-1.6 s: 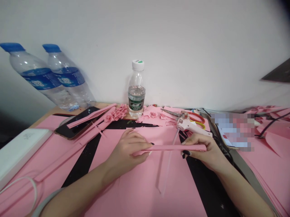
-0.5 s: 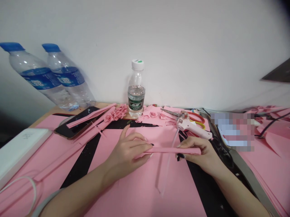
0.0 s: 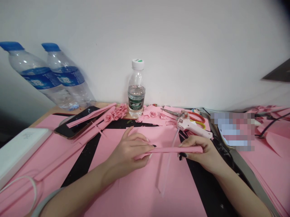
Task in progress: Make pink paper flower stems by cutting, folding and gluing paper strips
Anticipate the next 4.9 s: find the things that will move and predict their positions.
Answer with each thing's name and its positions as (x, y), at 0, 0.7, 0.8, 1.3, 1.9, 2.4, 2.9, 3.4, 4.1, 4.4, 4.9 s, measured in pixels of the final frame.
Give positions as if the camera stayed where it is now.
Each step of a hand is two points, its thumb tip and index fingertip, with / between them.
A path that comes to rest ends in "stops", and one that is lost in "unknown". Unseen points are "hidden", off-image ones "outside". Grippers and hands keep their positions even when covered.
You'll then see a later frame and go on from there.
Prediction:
rolled pink paper tube: (164, 149) (161, 150) (157, 153) (157, 156) (158, 155) (157, 151) (155, 155) (156, 155) (150, 137) (144, 140) (135, 150)
left hand: (149, 151)/(155, 151) (149, 153)/(155, 146) (152, 154)/(155, 150) (153, 155)/(159, 156) (152, 156)/(159, 156) (149, 154)/(158, 151) (154, 154)/(155, 154) (154, 155)/(154, 156) (150, 154)/(155, 150) (163, 167)/(162, 157) (164, 155)/(162, 158)
right hand: (181, 154)/(183, 150) (178, 154)/(179, 151) (173, 158)/(174, 155) (170, 160)/(171, 159) (171, 159)/(172, 157) (172, 156)/(174, 152) (169, 158)/(171, 154) (169, 158)/(170, 154) (178, 145)/(179, 145) (175, 150)/(178, 150) (167, 160)/(168, 159)

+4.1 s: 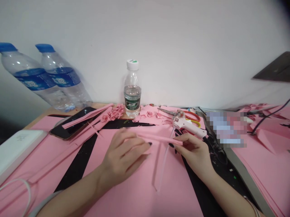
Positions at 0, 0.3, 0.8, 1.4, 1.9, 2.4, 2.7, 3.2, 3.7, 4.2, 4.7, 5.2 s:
rolled pink paper tube: (146, 136) (140, 139) (131, 149) (127, 150) (125, 152) (121, 144) (120, 141) (118, 137) (118, 135) (118, 135) (118, 135) (120, 135)
left hand: (146, 152)/(151, 148) (158, 165)/(158, 155) (159, 152)/(158, 156) (158, 153)/(159, 154) (158, 155)/(160, 156) (151, 147)/(151, 151) (148, 143)/(148, 145) (146, 140)/(145, 142) stops
right hand: (173, 143)/(174, 143) (170, 148)/(173, 148) (162, 158)/(164, 157) (162, 157)/(162, 157) (163, 157)/(161, 157) (179, 136)/(178, 142) (184, 134)/(192, 152) (178, 136)/(188, 149) (180, 133)/(182, 147) (177, 136)/(182, 144) (180, 135)/(185, 143) (175, 140)/(179, 141)

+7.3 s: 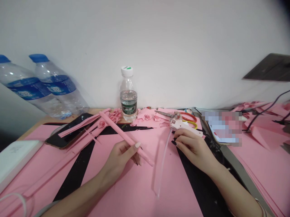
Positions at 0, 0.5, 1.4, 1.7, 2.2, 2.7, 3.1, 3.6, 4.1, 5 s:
rolled pink paper tube: (127, 139) (134, 145) (134, 147) (135, 146) (134, 145) (131, 145) (131, 144) (132, 147) (135, 150) (147, 180)
left hand: (141, 143)/(141, 154) (149, 150)/(149, 159) (148, 148)/(150, 162) (149, 148)/(151, 160) (148, 146)/(150, 157) (150, 148)/(150, 160) (153, 152)/(152, 164) (151, 153)/(150, 163) (148, 154)/(138, 165) (153, 196)/(130, 191)
right hand: (177, 139)/(178, 147) (156, 175)/(148, 156) (163, 167)/(166, 173) (162, 167)/(154, 159) (162, 163)/(157, 166) (161, 164)/(163, 165) (162, 165)/(164, 178) (164, 163)/(173, 174) (176, 145)/(187, 157) (175, 146)/(177, 147)

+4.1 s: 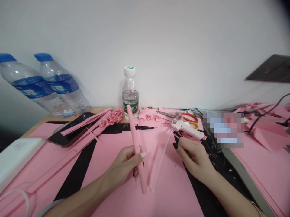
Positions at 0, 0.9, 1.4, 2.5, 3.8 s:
rolled pink paper tube: (137, 149) (148, 180) (147, 177) (143, 173) (145, 176)
left hand: (149, 153)/(139, 164) (154, 195)/(132, 190) (152, 193)/(136, 194) (145, 186)/(133, 191) (146, 189)/(139, 191)
right hand: (177, 145)/(188, 157) (176, 146)/(178, 147) (180, 139)/(177, 146) (191, 131)/(190, 145) (179, 138)/(178, 147)

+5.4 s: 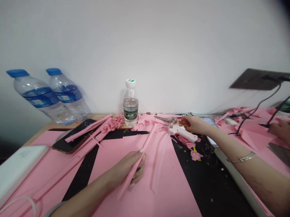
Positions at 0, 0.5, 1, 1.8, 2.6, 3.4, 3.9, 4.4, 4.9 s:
rolled pink paper tube: (138, 162) (138, 164) (136, 143) (130, 137) (136, 144) (136, 139) stops
red and yellow scissors: (174, 120) (187, 103) (182, 120) (169, 142) (160, 155) (160, 151) (160, 152) (161, 151) (162, 150)
left hand: (147, 149)/(138, 167) (149, 154)/(138, 171) (143, 146)/(142, 150) (129, 138)/(126, 146) (132, 146)/(137, 143) (137, 142)/(142, 138) (137, 142)/(141, 139) (137, 143)/(142, 142) (137, 142)/(138, 147)
right hand: (187, 125)/(183, 124) (206, 101)/(198, 102) (182, 132)/(184, 130) (169, 151)/(173, 151) (168, 165)/(171, 160) (166, 164)/(165, 153) (167, 162)/(164, 151) (166, 162)/(165, 152) (168, 162)/(166, 152)

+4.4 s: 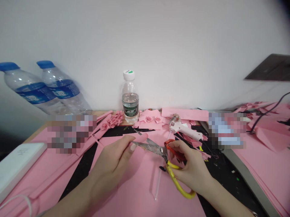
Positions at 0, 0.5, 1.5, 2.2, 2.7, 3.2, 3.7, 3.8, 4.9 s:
rolled pink paper tube: (136, 139) (134, 139) (135, 139) (135, 141) (133, 146) (135, 149) (135, 148) (135, 147) (138, 149)
red and yellow scissors: (163, 151) (165, 150) (164, 152) (165, 155) (165, 157) (166, 159) stops
left hand: (135, 142)/(142, 141) (135, 141)/(138, 146) (135, 143)/(135, 152) (135, 142)/(132, 156) (134, 147)/(130, 162) (134, 150)/(131, 164) (136, 149)/(134, 161) (137, 147)/(134, 161) (138, 151)/(136, 159)
right hand: (168, 163)/(168, 152) (171, 163)/(169, 152) (170, 164)/(169, 156) (166, 165)/(181, 165) (168, 171)/(176, 163) (168, 173)/(178, 166) (163, 172)/(183, 169) stops

